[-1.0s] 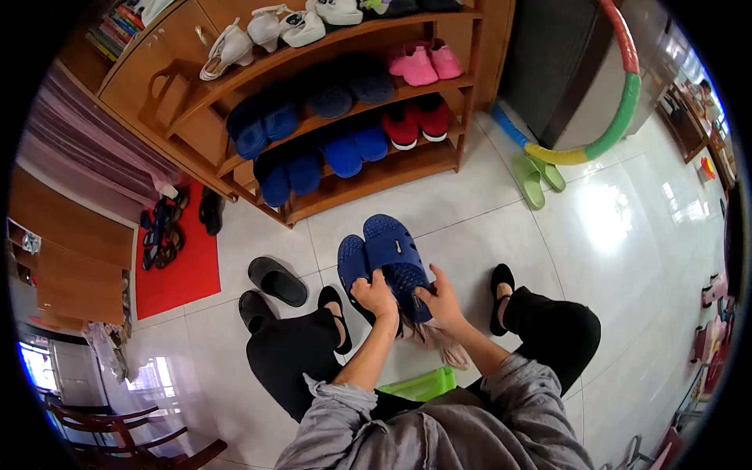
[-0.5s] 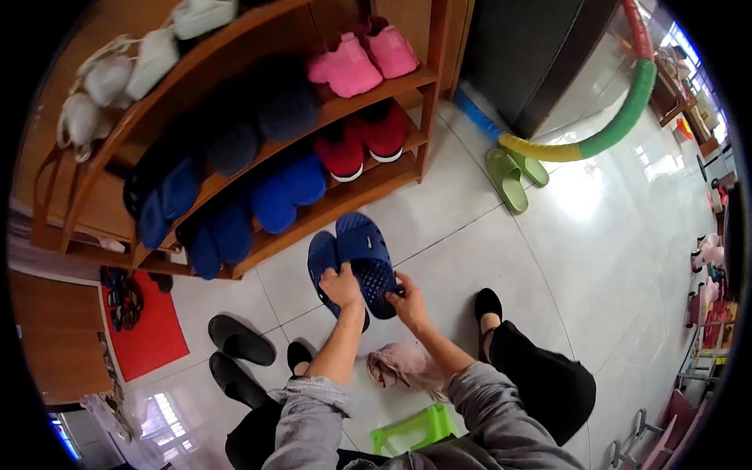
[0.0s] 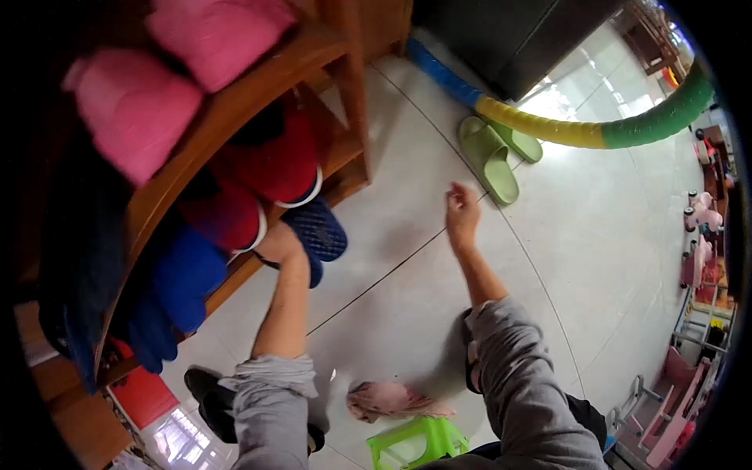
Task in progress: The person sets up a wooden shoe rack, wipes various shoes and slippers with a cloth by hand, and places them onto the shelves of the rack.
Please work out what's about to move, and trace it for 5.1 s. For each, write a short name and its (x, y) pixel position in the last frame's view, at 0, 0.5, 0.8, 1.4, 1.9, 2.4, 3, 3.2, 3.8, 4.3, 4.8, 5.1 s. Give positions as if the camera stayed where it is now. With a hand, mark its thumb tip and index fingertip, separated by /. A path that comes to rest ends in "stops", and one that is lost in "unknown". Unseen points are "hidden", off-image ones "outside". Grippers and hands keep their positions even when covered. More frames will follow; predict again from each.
pair of navy blue slippers: (310, 237) (287, 253) (253, 277) (222, 282) stops
pair of green slippers: (497, 153) (497, 155) (475, 184) (349, 332) (341, 324) (286, 438) outside outside outside outside outside outside
pink cloth: (394, 402) (394, 402) (394, 402) (394, 402) (410, 391) (387, 419) (341, 468) (353, 466) (342, 438) (379, 453) outside (280, 432)
left hand: (267, 209)/(264, 222) (256, 208)/(242, 213) (228, 225)/(218, 227) (363, 380)/(355, 376) (344, 330)/(331, 338) (268, 452)/(266, 433) outside outside outside outside outside outside
right hand: (448, 195)/(453, 185) (510, 147)/(514, 130) (492, 184)/(492, 176) (370, 369)/(369, 357) (386, 402)/(376, 389) outside/(388, 449) outside outside outside outside unknown

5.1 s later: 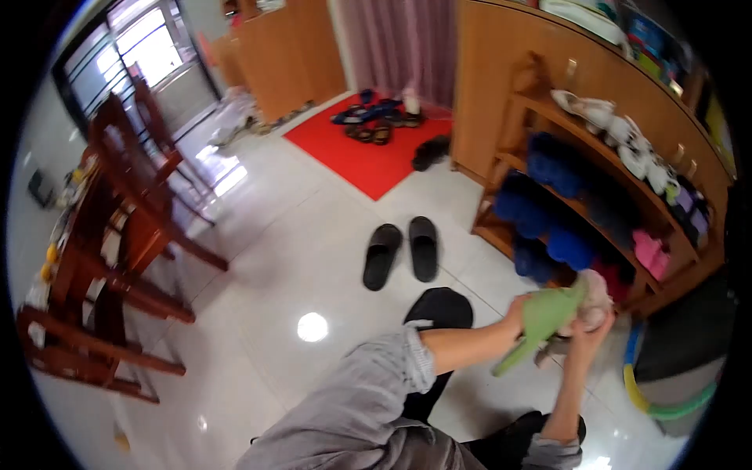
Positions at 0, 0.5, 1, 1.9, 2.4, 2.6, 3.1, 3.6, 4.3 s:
pair of green slippers: (543, 320) (545, 329) (551, 317) (535, 326) (524, 316) (541, 338) (574, 315) (582, 303) (578, 301)
pink cloth: (591, 302) (579, 295) (559, 306) (548, 320) (461, 390) (460, 400) (460, 400) (460, 400) (490, 382)
left hand: (545, 288)/(556, 293) (570, 306)/(576, 307) (570, 296)/(578, 302) (557, 309)/(566, 309) (526, 300)/(531, 298) (533, 332)/(533, 329) (574, 311)/(570, 309) (581, 301)/(581, 288) (505, 358)/(499, 357)
right hand: (576, 316)/(605, 302) (580, 301)/(604, 296) (572, 320)/(598, 308) (556, 338)/(575, 324) (484, 396)/(503, 382) (534, 371)/(543, 366) (581, 334)/(583, 336) (573, 324)/(586, 319) (505, 383)/(508, 378)

